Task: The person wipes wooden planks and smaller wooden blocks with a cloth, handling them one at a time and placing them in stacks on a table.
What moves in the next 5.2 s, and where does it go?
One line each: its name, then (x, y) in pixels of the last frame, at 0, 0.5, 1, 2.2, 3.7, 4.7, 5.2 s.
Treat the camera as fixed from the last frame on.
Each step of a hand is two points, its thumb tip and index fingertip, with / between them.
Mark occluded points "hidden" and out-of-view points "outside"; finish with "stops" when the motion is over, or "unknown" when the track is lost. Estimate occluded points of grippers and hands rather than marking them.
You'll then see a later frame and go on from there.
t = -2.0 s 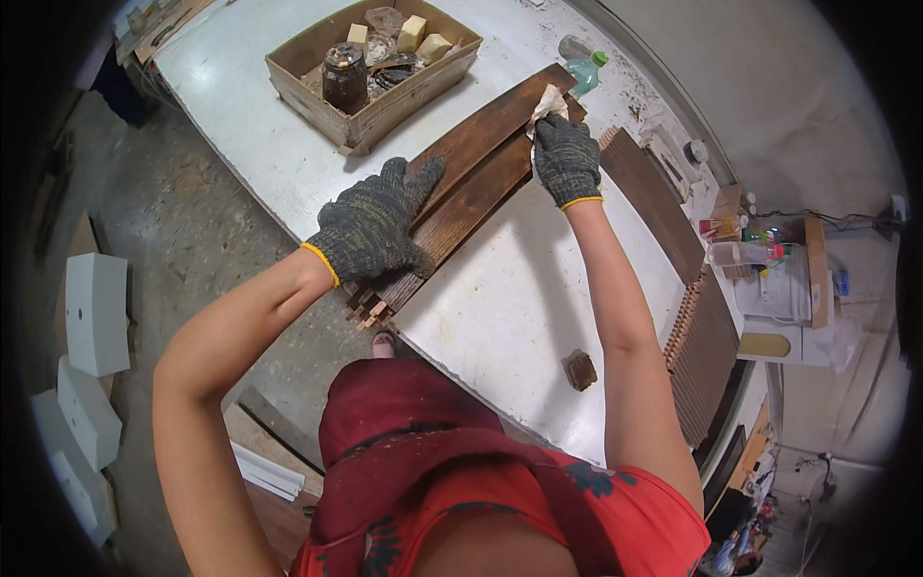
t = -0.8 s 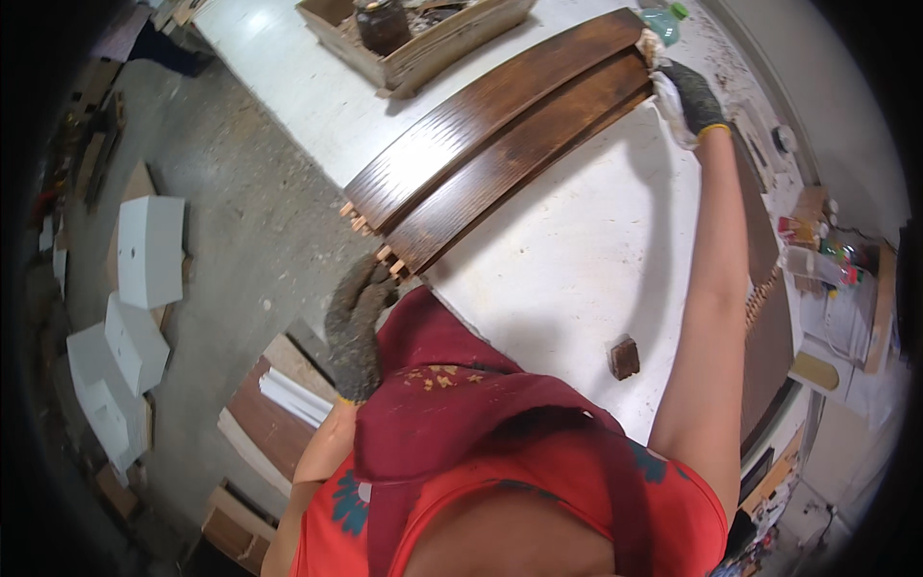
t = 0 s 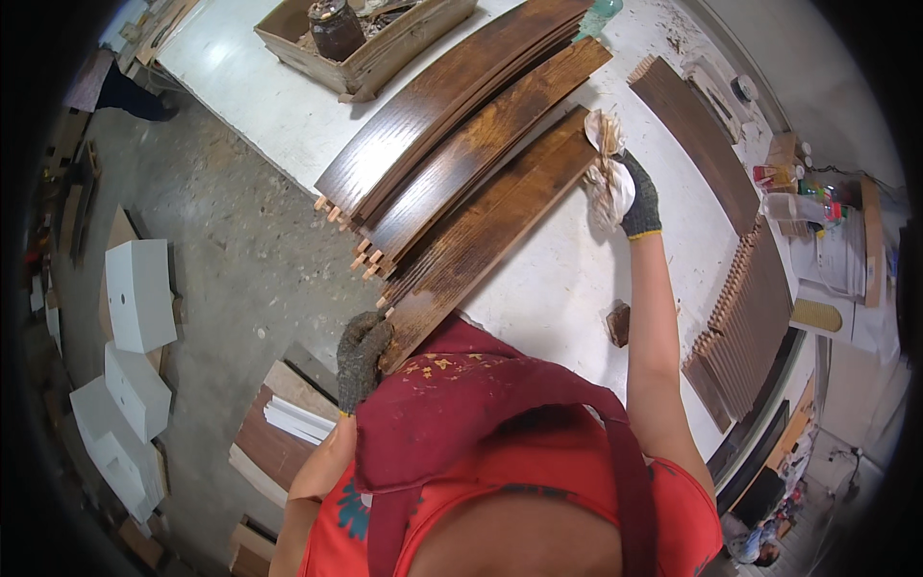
stained white cloth: (606, 166) (628, 227) (612, 165) (606, 161) (619, 3) (700, 60) (657, 10)
glossy brown wooden plank: (493, 231) (511, 265) (523, 258) (513, 269) (524, 259) stops
glossy brown wooden planks: (469, 213) (498, 204) stops
green plastic bottle: (597, 14) hidden hidden hidden (601, 22) (659, 17) (623, 21)
left hand: (382, 328)/(378, 317) (412, 337)/(413, 326) (419, 336)/(421, 327) (415, 343)/(417, 335) (416, 340)/(414, 329) (407, 334)/(405, 327) (407, 330)/(403, 323)
right hand: (612, 161)/(604, 152) (633, 209)/(624, 201) (615, 174)/(620, 176) (604, 190)/(606, 187) outside (725, 40)/(703, 29) (662, 2)/outside

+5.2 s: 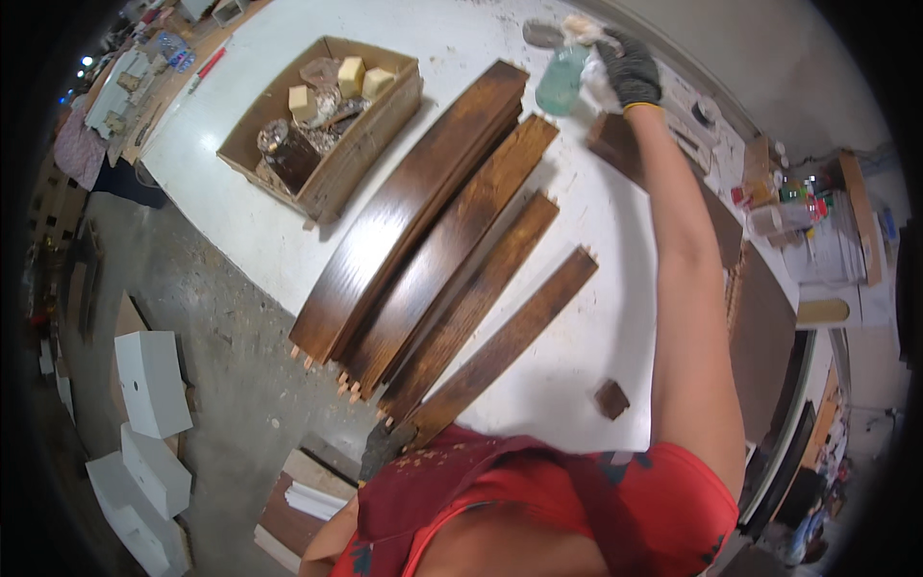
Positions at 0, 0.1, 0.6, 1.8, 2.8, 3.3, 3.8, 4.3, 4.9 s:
stained white cloth: (593, 55) (632, 102) (573, 245) (528, 283) (560, 276) (496, 256) (536, 204) (538, 203) (531, 207)
glossy brown wooden planks: (473, 300) (473, 300) (473, 300) (473, 300) (473, 300) (458, 322) stops
left hand: (406, 429)/(403, 421) (408, 430)/(403, 420) (411, 426)/(409, 413) (414, 424)/(412, 416) (415, 427)/(414, 416) (388, 408)/(397, 407) stops
right hand: (596, 44)/(602, 33) (637, 82)/(644, 64) (577, 264)/(580, 246) (550, 304)/(545, 283) (574, 285)/(573, 279) (501, 262)/(495, 253) (536, 217)/(534, 206) (536, 228)/(534, 214) (532, 229)/(535, 217)

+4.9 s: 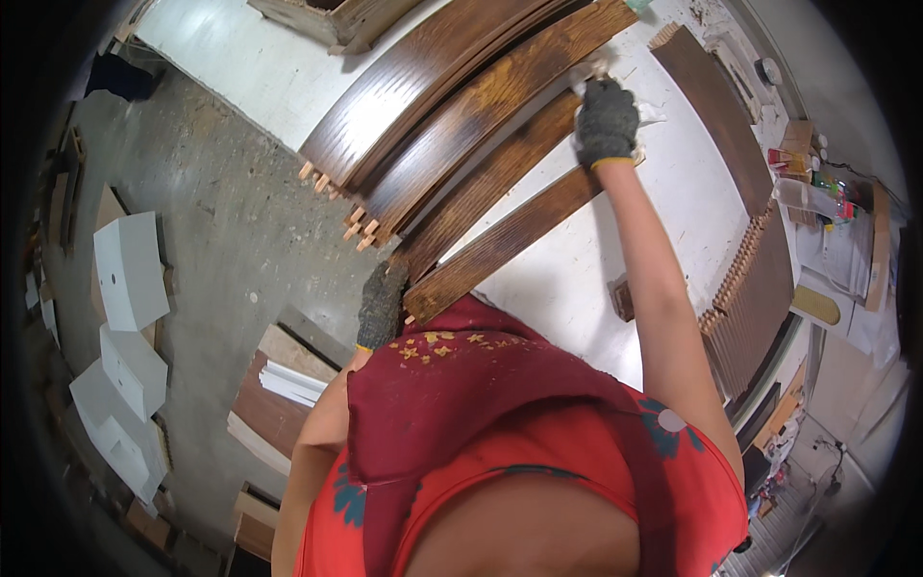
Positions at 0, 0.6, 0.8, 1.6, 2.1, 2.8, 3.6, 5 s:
stained white cloth: (588, 84) (617, 203) (515, 232) (608, 152) (600, 157) (589, 194) (669, 219) (665, 228)
glossy brown wooden plank: (512, 234) (519, 230) (529, 214) (519, 224) (516, 224) (513, 225) (514, 171) (496, 105)
glossy brown wooden planks: (487, 176) (502, 167) (502, 167) (502, 167) (502, 167) (502, 167) hidden (504, 124)
left hand: (399, 264)/(407, 267) (415, 296)/(420, 279) (424, 306)/(426, 290) (419, 304)/(424, 291) (421, 303)/(426, 290) (423, 304)/(429, 289) (419, 280)/(406, 254) (379, 267)/(357, 223)
right hand: (586, 105)/(590, 95) (616, 190)/(610, 172) (511, 246)/(498, 231) (600, 165)/(592, 155) (604, 168)/(598, 153) (589, 199)/(586, 184) (660, 184)/(670, 169) (635, 2)/outside

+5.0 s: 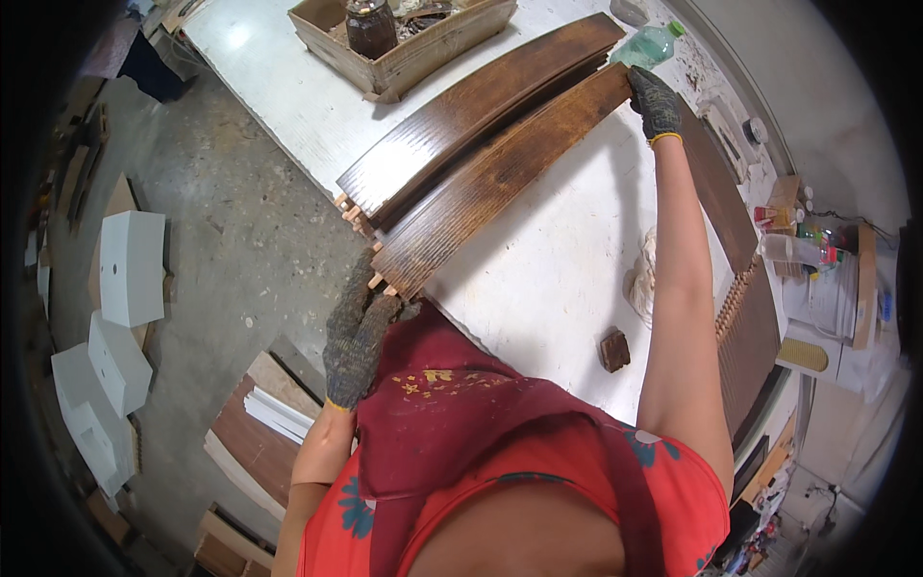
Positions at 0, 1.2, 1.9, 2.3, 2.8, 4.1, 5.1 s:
stained white cloth: (645, 281) (661, 264) (671, 326) (636, 457) (650, 427) (655, 443) (655, 443)
glossy brown wooden plank: (505, 167) (542, 144) stops
glossy brown wooden planks: (511, 185) (519, 162) (519, 162) hidden hidden hidden hidden
brown sanding sponge block: (614, 349) (614, 349) (614, 349) (614, 349) (614, 351) (657, 362) (651, 409)
bundle of grooved brown planks: (717, 188) (717, 188) (717, 188) (717, 188) (717, 188) (724, 197) (670, 266)
left hand: (388, 299)/(373, 257) (351, 319)/(341, 289) (421, 342)/(424, 318) (533, 379)/(527, 346) (582, 372)/(607, 320) (680, 210)/(723, 191) (612, 256)/(669, 230)
right hand: (635, 76)/(632, 73) (649, 239)/(675, 237) (656, 321)/(670, 314) (628, 467)/(637, 466) (628, 431)/(649, 424) (641, 373)/(638, 348) (652, 407)/(646, 384)

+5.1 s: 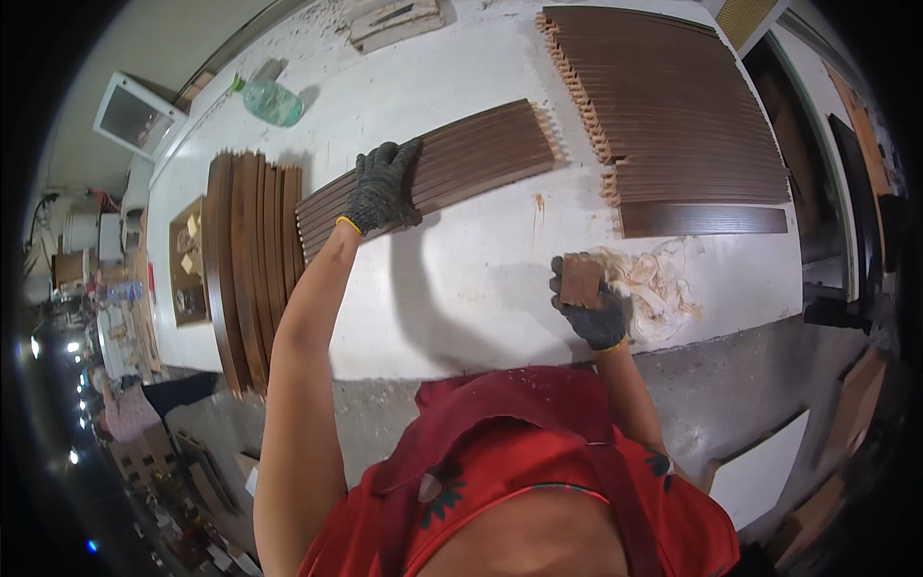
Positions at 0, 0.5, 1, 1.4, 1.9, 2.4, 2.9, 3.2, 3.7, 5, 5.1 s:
brown sanding sponge block: (581, 281) (603, 281) (590, 218) (642, 244) (398, 300) (283, 236) (279, 180) (302, 198) (284, 272) (304, 158) (332, 154)
bundle of grooved brown planks: (428, 169) (435, 221) (387, 249) stops
grooved brown plank with tenons: hidden (444, 240) (428, 255) (440, 255) (366, 191) (322, 205) (267, 215) (257, 213) (236, 236) (252, 233) (266, 223)
left hand: (411, 217)/(415, 142) (479, 272)/(474, 213) (486, 280)/(478, 232) (503, 260)/(515, 210) (396, 234)/(366, 166) (362, 243)/(340, 195) (316, 249)/(294, 207) (312, 249)/(283, 203) (323, 292)/(260, 215) (310, 262)/(258, 222) (315, 254)/(250, 214)
right hand: (601, 269)/(567, 259) (624, 293)/(604, 257) (611, 226)/(594, 201) (664, 271)/(640, 214) (414, 318)/(444, 204) (341, 249)/(281, 181) (319, 204)/(302, 142) (360, 198)/(329, 149) (324, 295)/(319, 125) (379, 104)/(274, 118) (335, 208)/(349, 106)

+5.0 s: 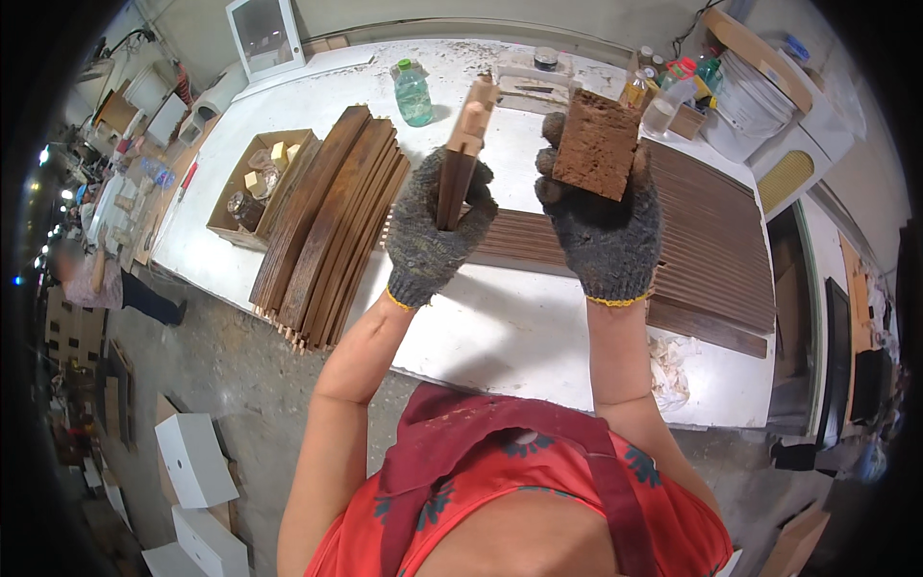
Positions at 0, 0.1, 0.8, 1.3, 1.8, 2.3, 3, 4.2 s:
brown sanding sponge block: (597, 144) (602, 153) (534, 115) (478, 134) (486, 167) (561, 190) (478, 93) (502, 73)
grooved brown plank with tenons: (461, 162) (478, 162) (454, 172) (436, 175) (393, 158) (360, 182) (421, 161) (439, 154)
left hand: (490, 209)/(474, 158) (494, 206)/(475, 148) (481, 214)/(472, 168) (465, 214)/(446, 182) (444, 192)/(429, 166) (411, 190)/(400, 162) (465, 208)/(452, 173) (454, 208)/(431, 142)
right hand: (649, 150)/(578, 114) (573, 179)/(604, 138) (532, 121)/(548, 72) (472, 183)/(504, 102) (485, 207)/(512, 116) (540, 216)/(596, 138) (468, 134)/(492, 67) (483, 87)/(505, 47)

